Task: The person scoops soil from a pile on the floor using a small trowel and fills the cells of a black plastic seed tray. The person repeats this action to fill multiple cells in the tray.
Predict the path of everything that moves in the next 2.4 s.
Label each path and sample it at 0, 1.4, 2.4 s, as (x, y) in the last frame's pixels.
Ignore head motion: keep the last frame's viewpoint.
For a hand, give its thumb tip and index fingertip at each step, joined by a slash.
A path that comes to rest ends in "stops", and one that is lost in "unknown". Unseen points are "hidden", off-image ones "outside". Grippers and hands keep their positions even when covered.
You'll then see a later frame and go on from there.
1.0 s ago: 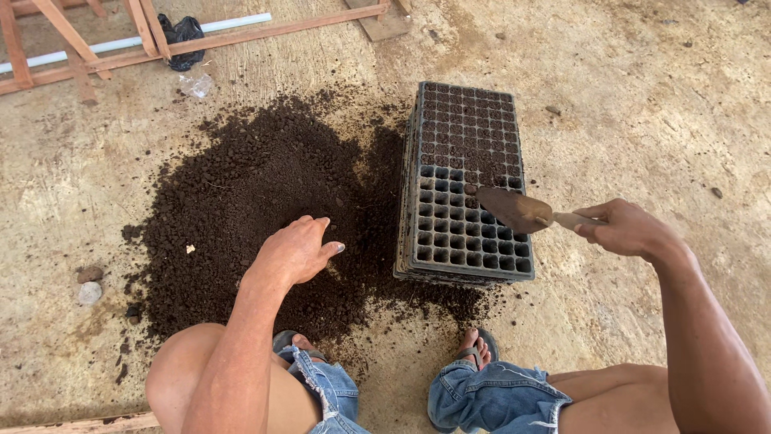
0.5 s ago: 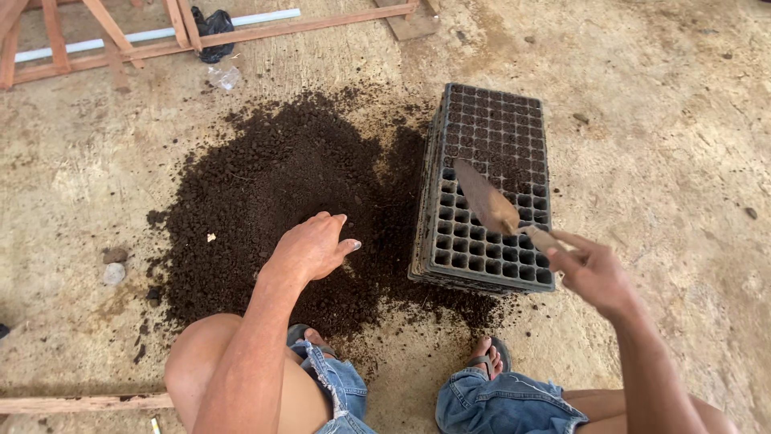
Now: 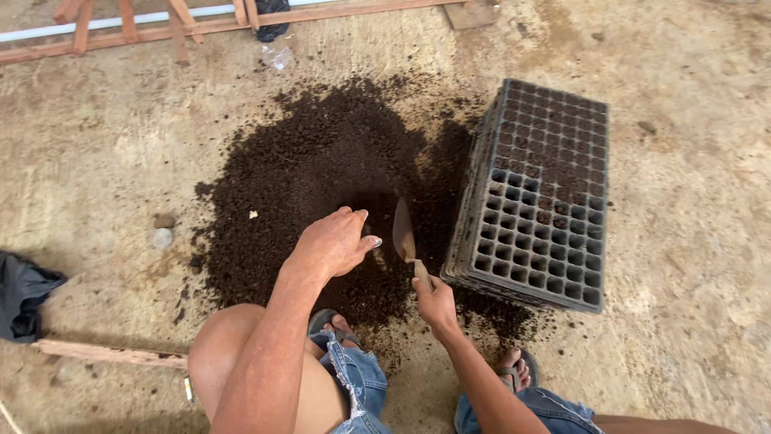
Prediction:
small metal trowel with wooden handle: (407, 245) (475, 260) (641, 241)
left hand: (372, 239)/(363, 217) (387, 232)/(375, 204) (419, 230)/(410, 206)
right hand: (415, 282)/(425, 281) (493, 319)/(494, 294) (629, 291)/(639, 275)

